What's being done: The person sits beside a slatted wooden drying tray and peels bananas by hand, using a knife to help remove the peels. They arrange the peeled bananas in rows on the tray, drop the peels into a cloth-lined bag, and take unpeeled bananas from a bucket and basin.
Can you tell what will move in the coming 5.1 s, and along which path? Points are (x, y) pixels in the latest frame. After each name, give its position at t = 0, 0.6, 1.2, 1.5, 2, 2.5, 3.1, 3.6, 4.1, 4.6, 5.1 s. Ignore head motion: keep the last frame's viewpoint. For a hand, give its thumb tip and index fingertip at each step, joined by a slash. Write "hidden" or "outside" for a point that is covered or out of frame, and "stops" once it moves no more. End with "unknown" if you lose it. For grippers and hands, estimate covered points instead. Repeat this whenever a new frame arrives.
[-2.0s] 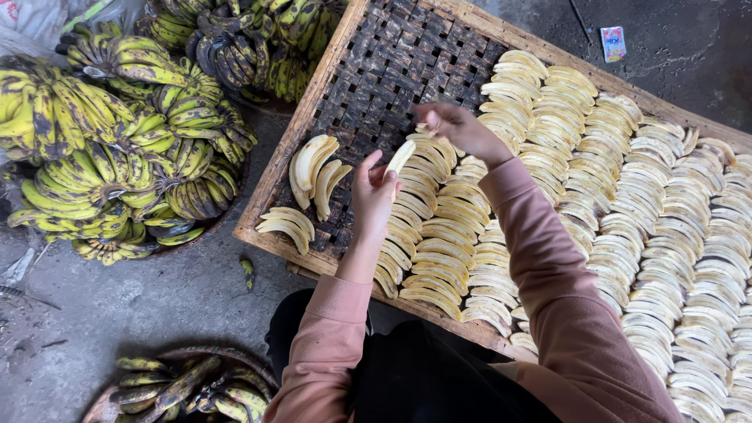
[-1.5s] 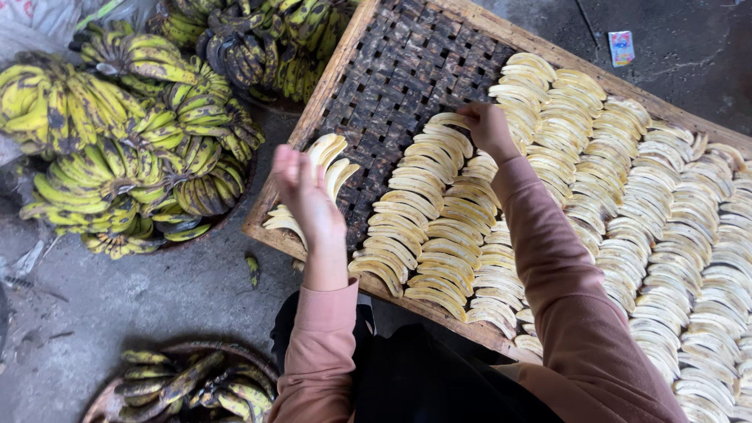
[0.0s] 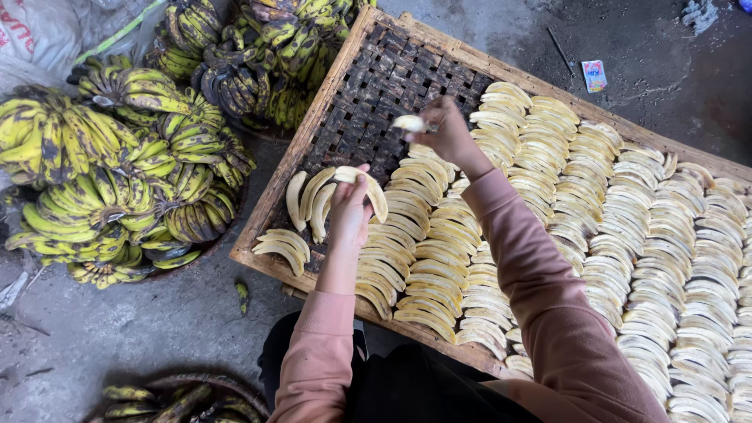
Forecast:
peeled banana slice: (410, 122) (431, 135) (432, 135) hidden hidden hidden hidden hidden hidden hidden hidden
peeled banana slice: (365, 183) (371, 176) (422, 117) (431, 128) (442, 126) (442, 126) hidden hidden hidden hidden hidden
peeled banana slice: (313, 189) (313, 189) (313, 189) (313, 189) (313, 189) (318, 176) (380, 117) (426, 127) (446, 114) (446, 114) hidden
peeled banana slice: (320, 208) (320, 208) (320, 208) (320, 208) (320, 208) (320, 208) (320, 208) (320, 208) (313, 216) (443, 101) (445, 104)
left hand: (361, 178)/(367, 168) (357, 179)/(357, 179) (297, 177)/(278, 169) (226, 204)/(203, 203) (210, 211)/(191, 208) (214, 208)/(198, 207) (225, 204)/(208, 200) (242, 199)/(227, 195) (226, 203)/(211, 199) (233, 200)/(217, 196) (223, 207)/(206, 204)
right hand: (403, 137)/(410, 121) (434, 135)/(435, 130) (426, 109)/(423, 108) (399, 136)/(399, 120) (308, 235)/(282, 218) (296, 221)/(279, 202) (391, 107)/(386, 100) (408, 134)/(409, 112) (328, 213)/(321, 208) (447, 91)/(449, 83) (326, 175)/(306, 163)

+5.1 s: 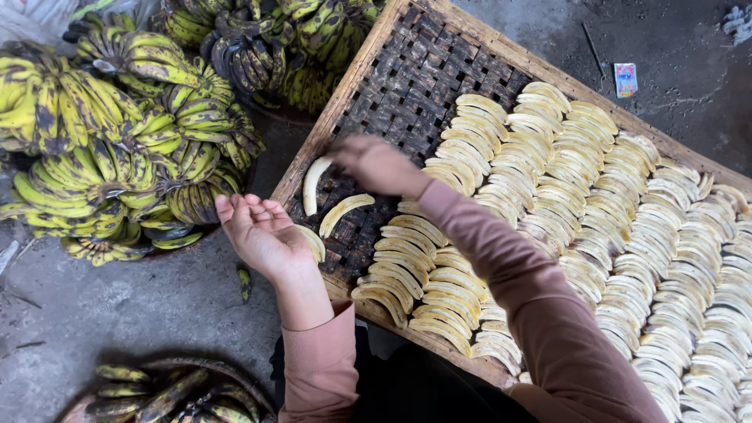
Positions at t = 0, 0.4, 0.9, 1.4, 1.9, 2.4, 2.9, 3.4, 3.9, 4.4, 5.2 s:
peeled banana slice: (311, 182) (309, 197) (327, 146) (483, 82) (489, 91) (489, 91) (489, 91) hidden hidden hidden hidden
peeled banana slice: (342, 209) (342, 209) (342, 209) (342, 209) (342, 209) (360, 213) (495, 74) (633, 73) (633, 73) hidden hidden
small stack of banana slices: (311, 243) (311, 243) (311, 243) (311, 243) (311, 243) (311, 243) (311, 243) (311, 243) (290, 254) (461, 82) (510, 57)
left hand: (239, 201)/(221, 196) (241, 199)/(222, 193) (249, 195)/(228, 192) (253, 194)/(232, 188) (250, 196)/(232, 191) (242, 196)/(223, 191) (238, 194)/(221, 189) (204, 118)/(184, 109) (159, 235)/(138, 235) (178, 224)/(162, 223) (221, 205)/(204, 202)
right hand: (347, 169)/(328, 155) (331, 196)/(320, 180) (345, 159)/(340, 145) (478, 73)/(479, 64) (378, 192)/(365, 172) (363, 212)/(354, 207) (494, 71)/(491, 61) (413, 151)/(417, 129) (304, 261)/(295, 247) (454, 83)/(454, 78) (493, 55)/(493, 36)

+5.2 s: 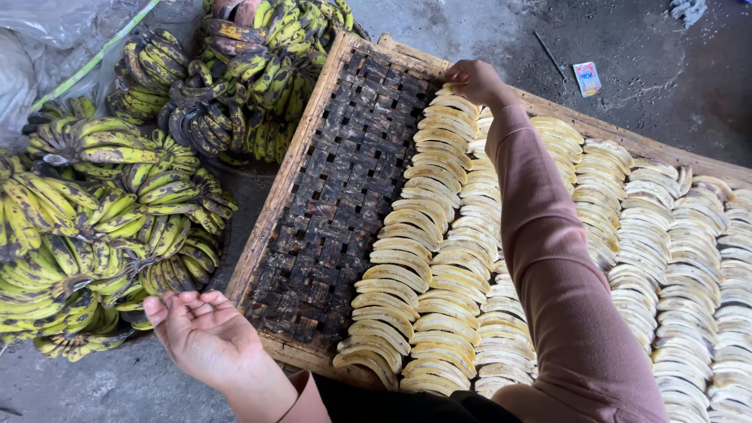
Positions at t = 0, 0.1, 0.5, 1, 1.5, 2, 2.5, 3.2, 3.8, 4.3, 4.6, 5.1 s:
small stack of banana slices: (454, 93) (451, 94) (464, 101) (507, 148) hidden hidden hidden hidden hidden hidden hidden hidden
left hand: (170, 301)/(150, 302) (176, 298)/(153, 299) (182, 303)/(163, 302) (389, 279)/(375, 254) outside outside outside outside outside outside outside outside
right hand: (441, 88)/(438, 69) (439, 84)/(442, 72) (481, 105)/(453, 75) outside outside outside outside outside outside outside outside outside

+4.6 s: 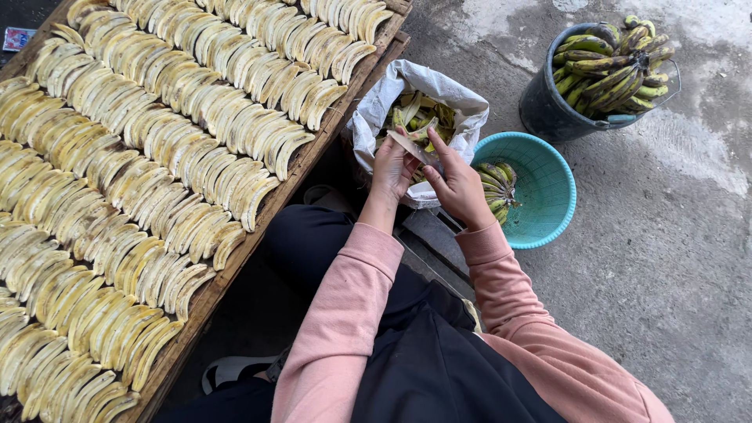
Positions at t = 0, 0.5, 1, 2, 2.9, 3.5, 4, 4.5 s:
kitchen knife: (421, 154) (410, 148) (457, 106) (427, 94) (430, 103) (454, 106) (421, 111) (488, 68)
small green banana: (410, 136) (407, 144) (404, 144) (395, 123) (381, 126) (382, 124) (384, 126) (395, 132)
left hand: (399, 130)/(408, 129) (406, 130)/(413, 128) (397, 133)/(410, 132) (399, 127)/(402, 122) (393, 126)/(385, 120) (381, 120)/(377, 107) (375, 120)/(373, 111) (383, 120)/(388, 106)
right hand: (425, 170)/(435, 132) (420, 161)/(429, 139) (457, 84)/(450, 90) (405, 111)/(416, 99) (408, 129)/(412, 107) (436, 112)/(431, 110) (409, 142)/(406, 127) (475, 89)/(475, 91)

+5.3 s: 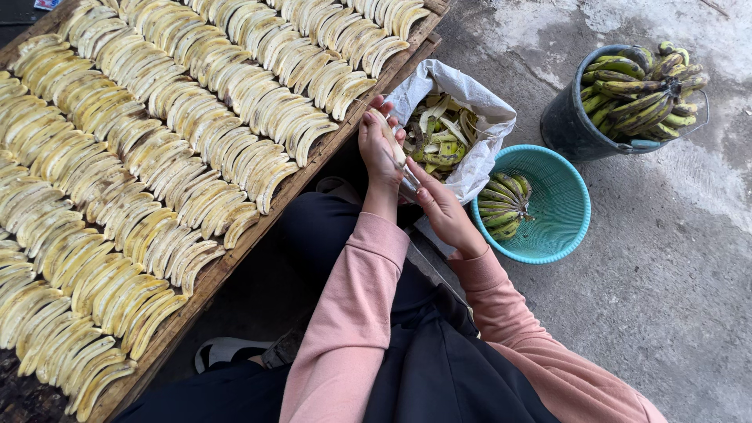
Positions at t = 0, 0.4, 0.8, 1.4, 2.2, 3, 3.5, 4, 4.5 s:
kitchen knife: (405, 176) (397, 170) (407, 164) (404, 138) (136, 174) (161, 35) (230, 55) (207, 60) (194, 64)
small green banana: (387, 136) (383, 136) (398, 143) (409, 148) (133, 200) outside outside outside outside
left hand: (367, 111)/(379, 98) (358, 112)/(371, 101) (376, 114)/(391, 113) (400, 121)/(410, 116) (151, 169)/(183, 152) outside outside outside outside
right hand: (418, 189)/(411, 158) (412, 188)/(406, 157) (416, 178)/(412, 149) (418, 163)/(417, 132) (171, 183)/(108, 148) (177, 60)/(166, 25) (247, 80)/(245, 41) (224, 83)/(219, 35) (206, 82)/(203, 37)

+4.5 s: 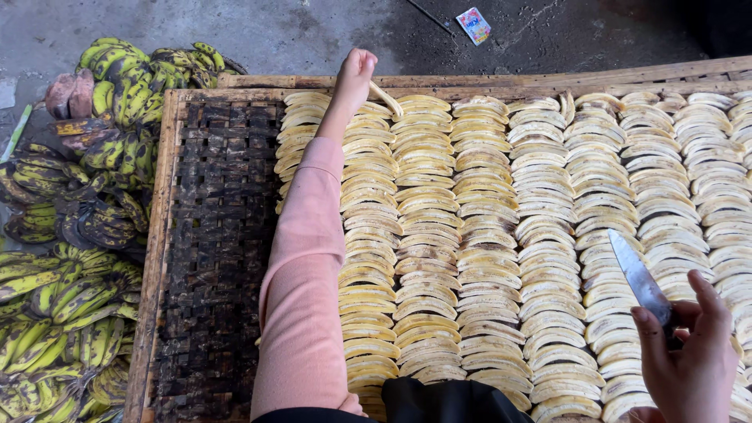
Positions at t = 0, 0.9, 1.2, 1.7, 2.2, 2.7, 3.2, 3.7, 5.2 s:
kitchen knife: (644, 286) (631, 286) (635, 287) (641, 294) outside outside outside outside outside
small green banana: (383, 98) (370, 96) (374, 101) (372, 103) (369, 106) hidden hidden hidden hidden
left hand: (379, 43)/(381, 48) (362, 82)/(375, 72) (365, 92)/(377, 86) (399, 110)/(382, 81) (444, 119)/(423, 76) outside outside outside outside
right hand: (638, 310)/(697, 291) (626, 312)/(682, 279) (630, 312)/(687, 280) (633, 321)/(693, 283) outside outside outside outside outside

